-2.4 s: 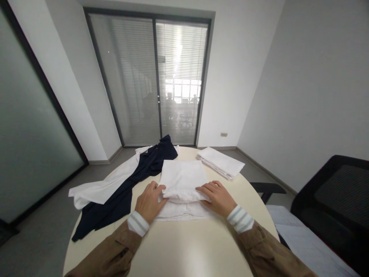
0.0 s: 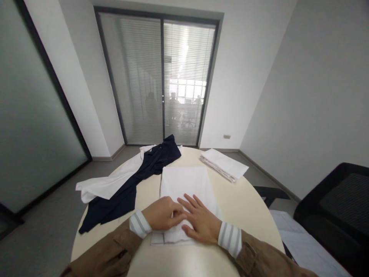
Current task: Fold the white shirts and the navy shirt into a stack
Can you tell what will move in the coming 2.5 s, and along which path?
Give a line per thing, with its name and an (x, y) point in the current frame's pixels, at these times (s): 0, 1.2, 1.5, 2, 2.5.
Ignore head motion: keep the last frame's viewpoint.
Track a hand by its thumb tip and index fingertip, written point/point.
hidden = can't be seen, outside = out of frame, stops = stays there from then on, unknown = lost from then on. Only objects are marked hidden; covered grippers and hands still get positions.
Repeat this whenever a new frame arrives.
white shirt: (186, 200) (184, 204) (185, 211) (187, 210) (189, 205)
left hand: (185, 216)/(183, 221) (191, 203)/(192, 198) (180, 182)/(179, 173) (172, 180)/(169, 173) unknown
right hand: (184, 229)/(175, 211) (177, 185)/(176, 173) (183, 181)/(181, 174) (196, 177)/(199, 171) (206, 169)/(205, 165)

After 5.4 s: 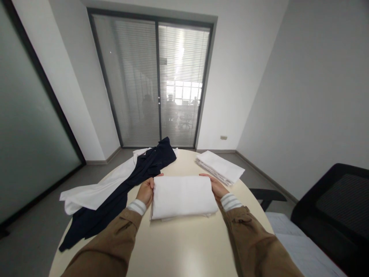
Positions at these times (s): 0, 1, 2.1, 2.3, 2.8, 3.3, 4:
left hand: (157, 186)/(151, 189) (181, 216)/(184, 193) (172, 193)/(173, 187) (175, 183)/(175, 176) (179, 187)/(174, 178) (175, 186)/(170, 178) (163, 180)/(155, 175)
right hand: (202, 179)/(199, 175) (194, 192)/(190, 182) (176, 184)/(175, 177) (177, 184)/(175, 177) (185, 183)/(190, 178) (188, 182)/(192, 179) (204, 176)/(203, 175)

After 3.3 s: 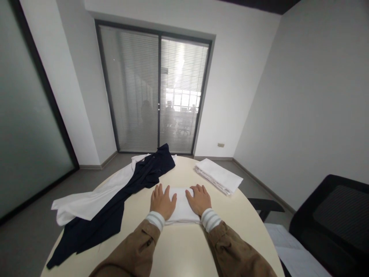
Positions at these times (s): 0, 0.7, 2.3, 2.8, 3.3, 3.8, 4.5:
white shirt: (182, 205) (180, 202) (215, 168) (217, 169) (219, 171) stops
navy shirt: (118, 202) (118, 202) (118, 202) (118, 202) (118, 202) (121, 202) (144, 200)
left hand: (175, 195)/(169, 187) (162, 189)/(153, 183) (168, 201)/(171, 194) (169, 202)/(172, 195) (169, 201)/(173, 194) (140, 186)/(141, 182) (172, 196)/(172, 198)
right hand: (187, 191)/(191, 188) (204, 185)/(202, 184) (228, 168)/(229, 165) unknown

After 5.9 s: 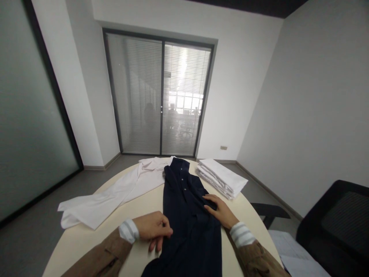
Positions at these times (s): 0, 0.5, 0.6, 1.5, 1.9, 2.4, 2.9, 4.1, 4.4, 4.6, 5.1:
navy shirt: (189, 221) (185, 220) (185, 221) (177, 221) (176, 218) (173, 217) (174, 219) (175, 221) (177, 223) (177, 222) (178, 226)
left hand: (174, 231)/(170, 234) (174, 220)/(179, 213) (172, 214)/(176, 213) (148, 198)/(152, 191) (145, 191)/(147, 184) (150, 193)/(151, 185) (157, 207)/(158, 195) outside outside/(211, 257) outside/(196, 239) (167, 239)/(173, 210)
right hand: (206, 206)/(203, 198) (201, 213)/(197, 204) (201, 211)/(198, 203) (204, 199)/(202, 199) (205, 192)/(204, 192) (202, 193)/(200, 192) (201, 198)/(201, 191) (206, 203)/(203, 200) (211, 211)/(207, 197) (215, 215)/(210, 199) (203, 219)/(198, 200)

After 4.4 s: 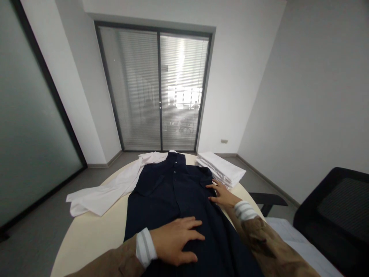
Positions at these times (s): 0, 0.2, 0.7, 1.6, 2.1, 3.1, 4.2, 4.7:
navy shirt: (176, 211) (176, 211) (177, 213) (175, 212) (177, 208) (173, 201) (175, 210) (177, 213)
left hand: (197, 268)/(208, 240) (183, 276)/(194, 224) (167, 225)/(172, 200) (155, 197)/(157, 187) (150, 193)/(155, 186) (143, 186)/(146, 181) stops
right hand: (210, 200)/(206, 187) (214, 204)/(209, 190) (201, 207)/(197, 190) (192, 204)/(188, 191) (157, 250)/(149, 222) (161, 184)/(160, 178) (133, 243)/(132, 232) outside

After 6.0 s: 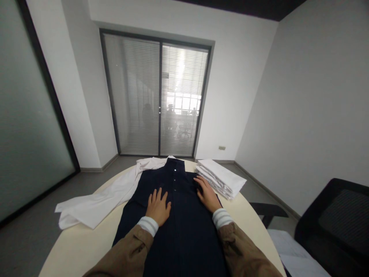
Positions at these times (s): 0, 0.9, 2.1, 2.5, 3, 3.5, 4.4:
navy shirt: (176, 217) (175, 217) (173, 213) (170, 214) (174, 213) (179, 211) (180, 204)
left hand: (169, 203)/(167, 193) (169, 203)/(167, 193) (162, 193)/(160, 186) (139, 188)/(141, 182) (147, 189)/(153, 180) (151, 196)/(160, 183) (145, 198)/(154, 187)
right hand: (201, 189)/(195, 178) (191, 189)/(191, 184) (178, 187)/(183, 180) (178, 188)/(182, 179) (154, 195)/(155, 186) (161, 179)/(161, 176) unknown

